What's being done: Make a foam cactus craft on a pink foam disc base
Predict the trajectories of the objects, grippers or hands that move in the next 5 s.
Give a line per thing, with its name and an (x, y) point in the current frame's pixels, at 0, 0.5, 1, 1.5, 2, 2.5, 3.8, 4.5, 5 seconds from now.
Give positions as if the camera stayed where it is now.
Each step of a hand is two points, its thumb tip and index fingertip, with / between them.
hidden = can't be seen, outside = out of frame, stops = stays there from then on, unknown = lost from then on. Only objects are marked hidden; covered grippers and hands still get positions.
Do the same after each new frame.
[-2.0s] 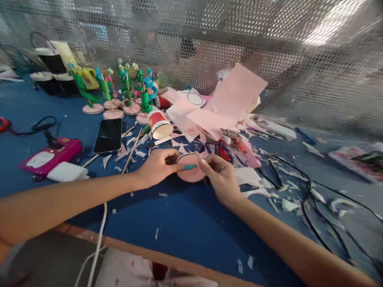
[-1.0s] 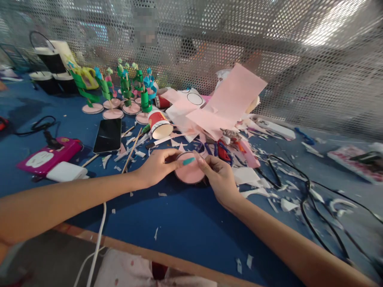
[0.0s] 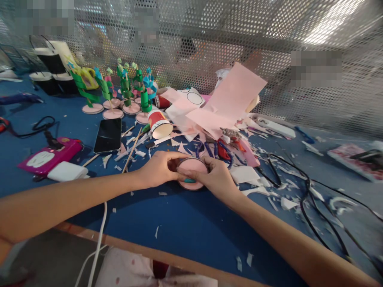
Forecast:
pink foam disc: (192, 173) (192, 173) (189, 164) (188, 164) (185, 167) (183, 167) (191, 168) (202, 166) (198, 169)
left hand: (189, 178)/(194, 161) (188, 178)/(193, 159) (186, 163)/(186, 149) (182, 153)/(186, 150) (185, 164)/(182, 158) (177, 151)/(180, 158) (189, 170)/(191, 162) (192, 174)/(204, 168) (192, 185)/(204, 155)
right hand: (183, 172)/(196, 170) (195, 157)/(205, 173) (189, 162)/(198, 169) (205, 150)/(203, 170) (182, 173)/(193, 174) (198, 154)/(204, 174) (200, 155)/(206, 171) (193, 169)/(211, 155) (190, 169)/(213, 146)

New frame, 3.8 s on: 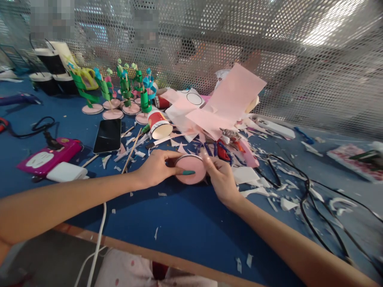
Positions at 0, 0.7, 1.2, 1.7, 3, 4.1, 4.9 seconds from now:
pink foam disc: (190, 169) (201, 166) (198, 169) (188, 158) (215, 143) stops
left hand: (188, 171)/(191, 162) (192, 174)/(204, 169) (192, 186)/(203, 155) (178, 142)/(195, 150) (186, 173)/(189, 168) (186, 164)/(184, 167) (191, 167)/(180, 167)
right hand: (199, 156)/(206, 172) (192, 169)/(211, 155) (189, 170)/(213, 147) unknown

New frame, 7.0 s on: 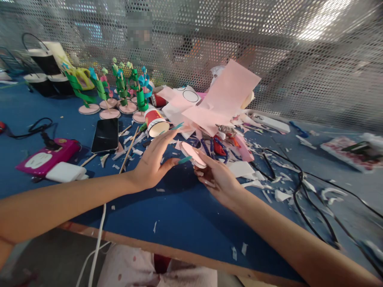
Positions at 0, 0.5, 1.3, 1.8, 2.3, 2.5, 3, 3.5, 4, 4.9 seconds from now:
pink foam disc: (193, 155) (192, 156) (191, 155) (189, 157) (188, 161) (187, 162) (188, 159) (190, 159) (200, 151) (194, 150)
left hand: (179, 161)/(182, 130) (179, 159)/(184, 131) (180, 160)/(188, 136) (185, 166)/(186, 136) (187, 177)/(191, 141) (188, 179)/(193, 142) (184, 164)/(189, 136) (188, 187)/(193, 142) (169, 136)/(163, 153) (184, 154)/(179, 153)
right hand: (195, 152)/(192, 158) (193, 152)/(194, 161) (199, 150)/(197, 163) (197, 151)/(201, 167) (195, 154)/(202, 172) (193, 154)/(196, 171) (195, 152)/(196, 168) (196, 151)/(196, 165) (200, 146)/(200, 154) (198, 150)/(197, 157)

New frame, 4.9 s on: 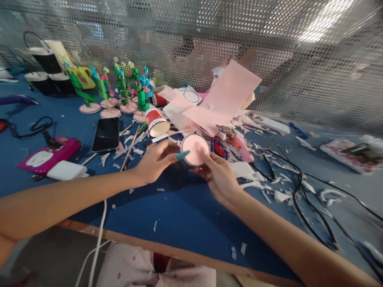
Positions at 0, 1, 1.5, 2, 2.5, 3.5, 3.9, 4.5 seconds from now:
pink foam disc: (195, 150) (186, 159) (185, 160) (202, 147) (206, 144) stops
left hand: (185, 154)/(180, 153) (179, 144)/(177, 148) (185, 155)/(187, 141) (179, 143)/(184, 141) (185, 165)/(185, 160) (185, 164)/(183, 159) (185, 155)/(174, 162) (186, 166)/(185, 158)
right hand: (199, 150)/(198, 157) (193, 154)/(199, 168) (199, 150)/(202, 168) (213, 140)/(208, 153) (218, 138)/(211, 148) (216, 138)/(210, 148) (216, 138)/(210, 148) (217, 138)/(210, 151)

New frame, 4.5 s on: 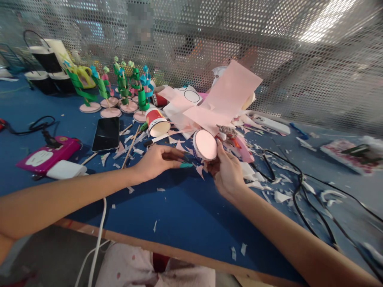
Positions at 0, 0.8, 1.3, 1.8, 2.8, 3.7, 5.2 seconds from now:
pink foam disc: (205, 145) (205, 145) (196, 148) (187, 158) (189, 155) (189, 172) (177, 154)
left hand: (186, 166)/(185, 158) (183, 151)/(173, 159) (180, 149)/(177, 133) (187, 178)/(190, 141) (187, 176)/(187, 135) (187, 197)/(199, 145) (185, 165)/(192, 143)
right hand: (217, 138)/(211, 151) (216, 137)/(210, 151) (209, 143)/(204, 157) (189, 159)/(192, 162) (200, 151)/(207, 168) (195, 156)/(200, 169) (257, 142)/(278, 136)

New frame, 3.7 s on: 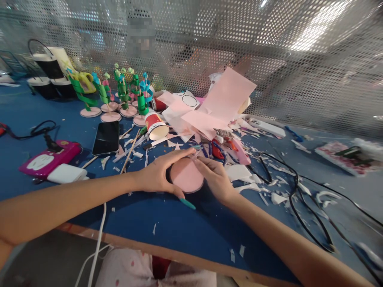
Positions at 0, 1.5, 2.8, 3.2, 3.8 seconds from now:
pink foam disc: (187, 175) (176, 157) (177, 158) (177, 158) (187, 149)
pink hot glue gun: (239, 151) (239, 151) (259, 145) (273, 122) (253, 126)
large pink foam sheet: (229, 96) (229, 96) (229, 96) (229, 96) (249, 104)
left hand: (186, 200)/(197, 148) (183, 168)/(190, 146) (186, 168)/(188, 149) (186, 169)/(189, 149) (197, 162)/(198, 143)
right hand: (193, 159)/(198, 172) (253, 145)/(273, 139) (241, 138)/(272, 130) (254, 130)/(263, 129) (246, 133)/(248, 130)

